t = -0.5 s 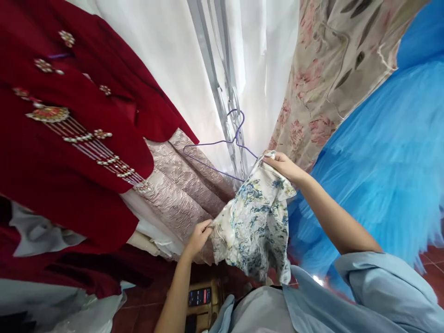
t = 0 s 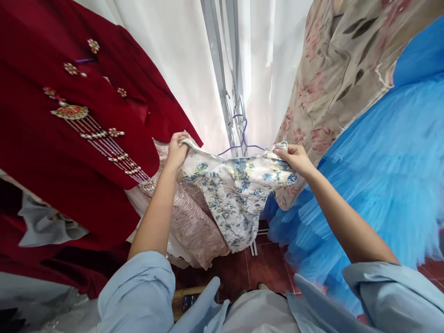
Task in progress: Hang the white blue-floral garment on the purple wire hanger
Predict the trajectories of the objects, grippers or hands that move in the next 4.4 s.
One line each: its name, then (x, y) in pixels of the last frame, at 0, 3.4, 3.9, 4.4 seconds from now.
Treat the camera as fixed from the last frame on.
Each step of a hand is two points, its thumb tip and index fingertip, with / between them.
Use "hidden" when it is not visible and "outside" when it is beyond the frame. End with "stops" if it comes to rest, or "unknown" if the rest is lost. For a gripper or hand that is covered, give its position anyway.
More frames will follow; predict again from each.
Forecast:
white blue-floral garment: (234, 192) (239, 197) (244, 199) (240, 198)
left hand: (190, 146)/(190, 135) (237, 233)/(242, 239) (253, 239)/(252, 239) (230, 237)/(231, 236)
right hand: (274, 153)/(275, 157) (240, 234)/(246, 238) (258, 231)/(258, 233) (247, 234)/(250, 241)

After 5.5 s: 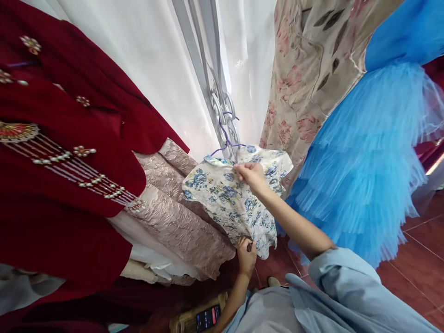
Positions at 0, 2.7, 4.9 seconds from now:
white blue-floral garment: (237, 196) (284, 252) (245, 192)
left hand: (255, 242)/(254, 249) (274, 243)/(271, 247) (205, 161)/(206, 160)
right hand: (233, 165)/(238, 176) (302, 230)/(300, 230) (285, 165)/(282, 163)

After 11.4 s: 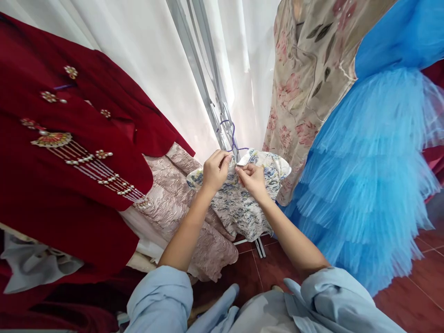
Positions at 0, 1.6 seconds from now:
left hand: (231, 157)/(232, 162) (197, 181)/(199, 172)
right hand: (235, 166)/(239, 173) (245, 218)/(250, 224)

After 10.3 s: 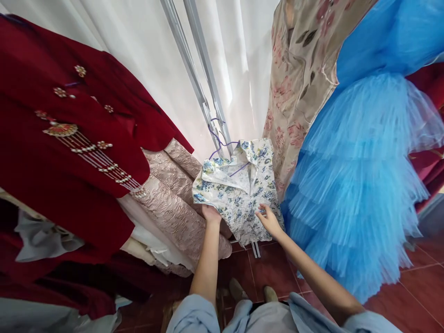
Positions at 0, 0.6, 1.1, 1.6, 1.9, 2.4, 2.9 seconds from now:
white blue-floral garment: (237, 192) (234, 188) (234, 186) (228, 190) (229, 194) (231, 192) (227, 189)
left hand: (204, 197)/(212, 193) (234, 229)/(233, 229) (242, 224)/(238, 216) (239, 224)/(238, 224) (241, 225)/(242, 230) (238, 222)/(238, 220) (219, 163)/(223, 162)
right hand: (257, 212)/(259, 206) (243, 195)/(244, 197) (244, 206)/(247, 209) (232, 216)/(234, 222) (224, 184)/(227, 191) (219, 158)/(221, 163) (221, 164)/(223, 170)

